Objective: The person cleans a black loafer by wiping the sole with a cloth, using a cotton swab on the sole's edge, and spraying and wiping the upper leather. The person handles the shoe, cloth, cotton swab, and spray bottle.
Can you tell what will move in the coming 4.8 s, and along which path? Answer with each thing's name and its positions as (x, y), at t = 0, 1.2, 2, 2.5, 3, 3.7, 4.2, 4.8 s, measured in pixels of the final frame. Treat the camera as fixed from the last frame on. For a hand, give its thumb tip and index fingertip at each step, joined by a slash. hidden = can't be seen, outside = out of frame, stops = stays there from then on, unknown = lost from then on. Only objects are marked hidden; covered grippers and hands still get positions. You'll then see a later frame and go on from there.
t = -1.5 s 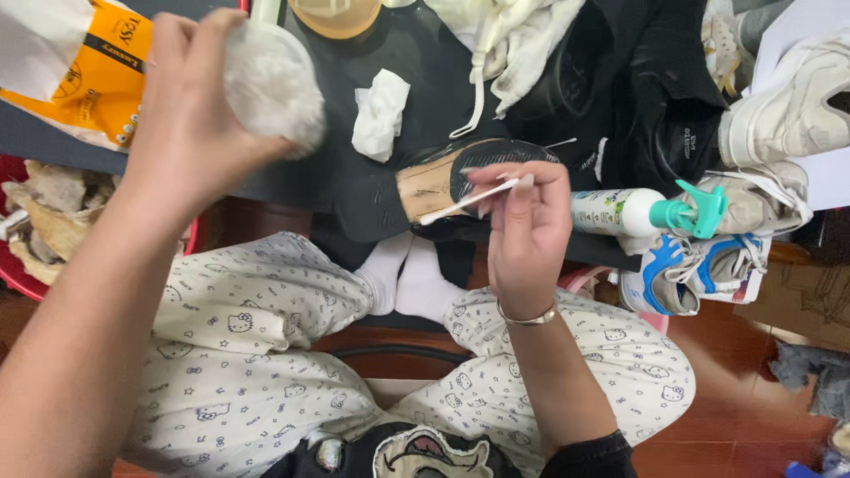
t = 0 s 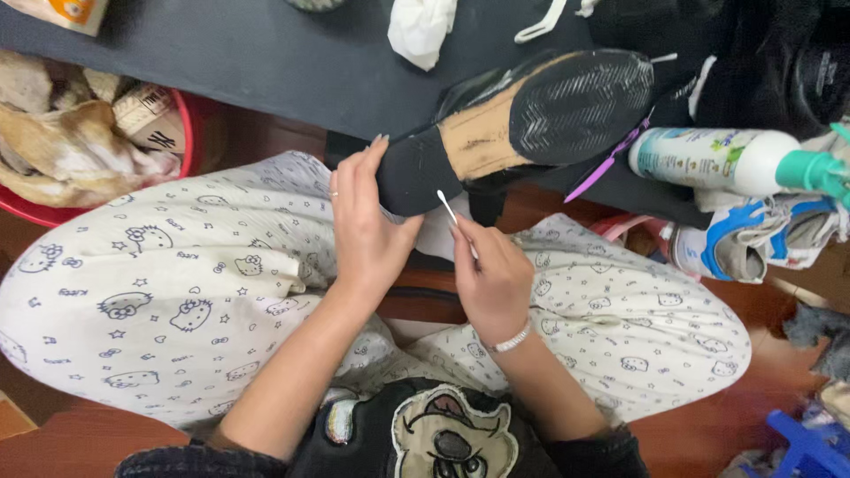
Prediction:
black loafer: (511, 127) (515, 121) (516, 118) (518, 126) (518, 124) (524, 115) (525, 122) (522, 123)
white cotton swab: (453, 216) (433, 160) (459, 173) (480, 178) (467, 180) (452, 124) (468, 149) (452, 195)
left hand: (416, 207)/(383, 139) (422, 199)/(389, 131) (421, 202)/(390, 125) (420, 196)/(392, 113) (437, 192)/(385, 103) (435, 191)/(389, 94) (433, 192)/(387, 100) (431, 192)/(385, 102)
right hand: (459, 232)/(458, 218) (446, 190)/(444, 161) (479, 190)/(473, 175) (491, 191)/(484, 198) (482, 198)/(481, 193) (466, 145)/(468, 148) (480, 163)/(480, 164) (461, 211)/(461, 208)

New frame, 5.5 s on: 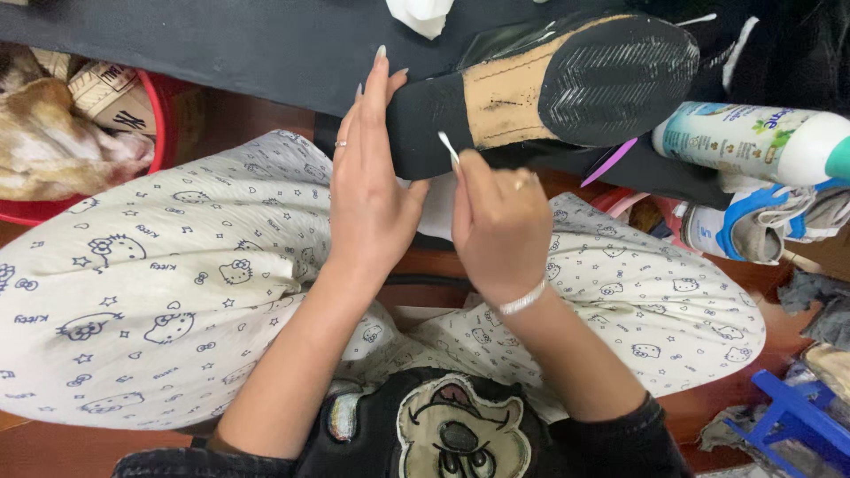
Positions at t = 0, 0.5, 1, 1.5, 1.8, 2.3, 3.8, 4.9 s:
black loafer: (537, 93) (544, 85) (538, 90) (539, 91) (537, 92) (544, 100) (506, 97) (529, 106)
white cotton swab: (450, 149) (447, 110) (448, 152) (456, 107) (480, 162) (461, 148) (506, 130) (541, 100)
left hand: (430, 168)/(377, 64) (429, 167)/(382, 61) (429, 166)/(380, 58) (428, 168)/(384, 58) (431, 168)/(381, 56) (436, 171)/(390, 61) (407, 181)/(376, 83) (426, 195)/(443, 147)
right hand: (457, 170)/(458, 163) (451, 147)/(457, 159) (452, 160)/(455, 159) (462, 136)/(466, 142) (487, 183)/(490, 184) (473, 174)/(475, 171) (509, 149)/(512, 154) (541, 126)/(540, 128)

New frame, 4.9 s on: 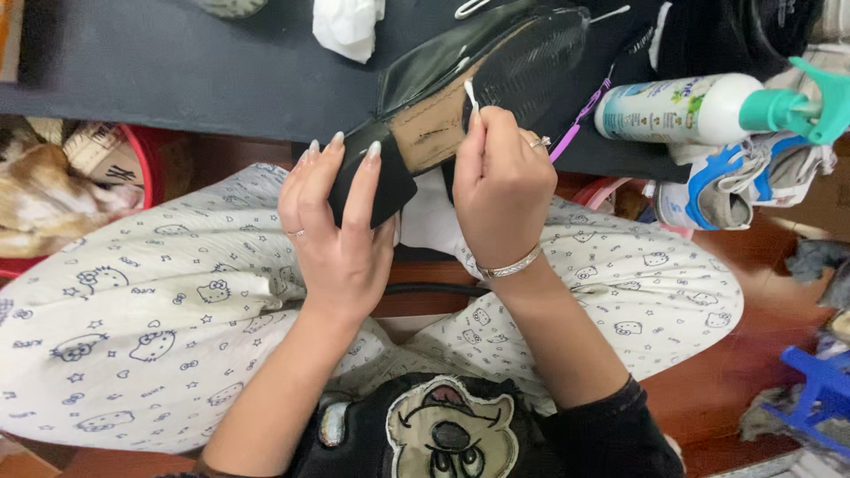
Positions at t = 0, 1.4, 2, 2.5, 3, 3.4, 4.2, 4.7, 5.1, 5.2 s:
white cotton swab: (473, 98) (483, 86) (446, 154) (408, 147) (433, 159) (427, 159) (444, 137) (420, 162) (453, 143) (435, 156)
left hand: (384, 203)/(376, 156) (382, 201)/(374, 152) (373, 191)/(338, 114) (368, 187)/(331, 106) (370, 189)/(333, 106) (370, 189)/(331, 103) (368, 187)/(332, 105) (367, 183)/(330, 100) stops
right hand: (478, 123)/(477, 125) (485, 114)/(488, 113) (453, 172)/(455, 173) (427, 161)/(433, 160) (441, 179)/(447, 184) (431, 180)/(433, 177) (437, 170)/(436, 173) (435, 170)/(431, 166) (445, 157)/(440, 160) (445, 157)/(441, 160)

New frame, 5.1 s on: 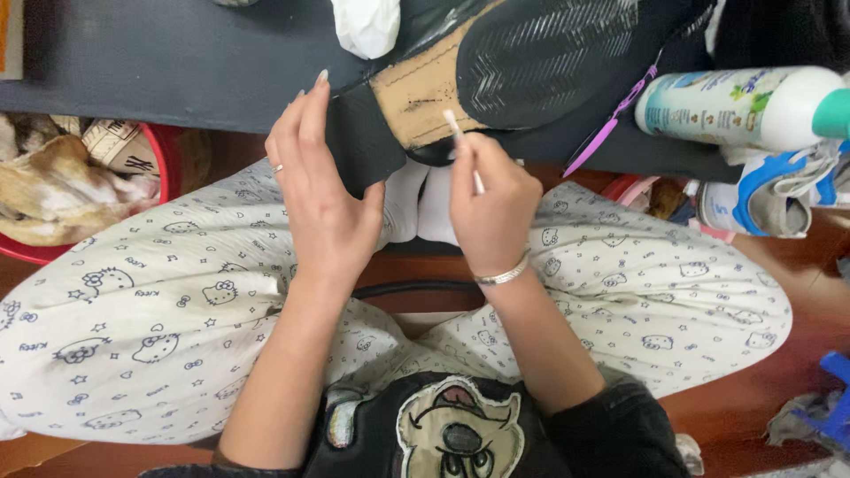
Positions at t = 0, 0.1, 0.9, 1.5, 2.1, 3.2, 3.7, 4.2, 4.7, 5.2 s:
black loafer: (460, 80) (461, 83) (451, 93) (447, 98) (447, 104) (458, 105) (480, 97) (497, 100) stops
white cotton swab: (460, 134) (440, 149) (492, 159) (520, 140) (529, 188) (523, 149) (519, 152) (524, 148) (534, 126) (552, 115)
left hand: (370, 180)/(319, 92) (370, 180)/(318, 91) (339, 172)/(311, 72) (352, 193)/(343, 40) (353, 190)/(342, 28) (358, 193)/(325, 70) (369, 181)/(351, 97) (390, 196)/(375, 125) (378, 193)/(372, 130) (383, 199)/(371, 125)
right hand: (451, 150)/(446, 153) (451, 150)/(447, 153) (495, 173)/(491, 176) (535, 142)/(520, 155) (525, 185)/(524, 192) (508, 171)/(514, 160) (517, 154)/(525, 152) (515, 146)/(524, 152) (529, 125)/(538, 129) (545, 116)/(556, 117)

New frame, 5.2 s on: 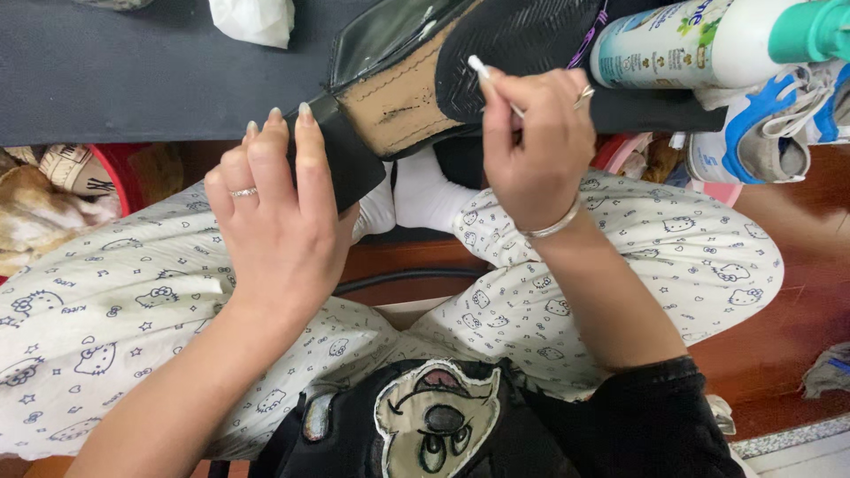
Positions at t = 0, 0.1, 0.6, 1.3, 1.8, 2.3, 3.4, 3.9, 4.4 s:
black loafer: (437, 80) (434, 78) (432, 78) (433, 78) (437, 73) (434, 75) (423, 73) (382, 80) (379, 87)
white cotton swab: (493, 82) (505, 92) (484, 117) (507, 87) (494, 112) (505, 104) (512, 96) (561, 47) (523, 29)
left hand: (337, 193)/(299, 117) (336, 190)/(295, 114) (331, 191)/(292, 110) (334, 187)/(292, 113) (340, 192)/(298, 114) (338, 187)/(296, 110) (326, 191)/(281, 95) (306, 205)/(251, 124) (299, 205)/(245, 120)
right hand: (487, 85)/(495, 84) (499, 88)/(505, 90) (478, 109)/(486, 113) (499, 83)/(504, 88) (488, 102)/(493, 112) (499, 92)/(503, 98) (516, 85)/(524, 90) (553, 45)/(557, 51) (534, 19)/(539, 21)

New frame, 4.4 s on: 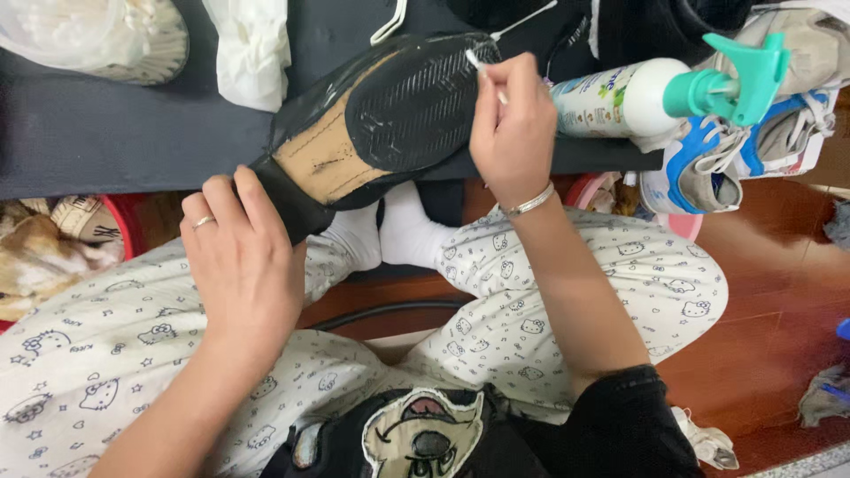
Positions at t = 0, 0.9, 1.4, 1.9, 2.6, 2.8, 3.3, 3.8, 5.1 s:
black loafer: (361, 129) (344, 131) (323, 149) (243, 138) (258, 131) (261, 133) (266, 131) (260, 132) (269, 134)
white cotton swab: (486, 76) (490, 49) (478, 49) stops
crumpled white wipe: (250, 52) (250, 52) (216, 29) (416, 54) (425, 123) (433, 165) (459, 135) (444, 126) (464, 123)
left hand: (291, 234)/(242, 162) (290, 251)/(242, 198) (272, 248)/(223, 192) (201, 196)/(166, 94) (354, 202)/(368, 62) (355, 199)/(372, 59) (360, 201)/(372, 59) (359, 195)/(363, 61) (367, 197)/(370, 48)
right hand: (495, 67)/(499, 69) (477, 83)/(503, 24) (246, 53)/(228, 14) (438, 94)/(421, 55) (436, 166)/(415, 138) (450, 204)/(428, 176) (477, 145)/(475, 112) (450, 144)/(436, 124) (469, 150)/(458, 133)

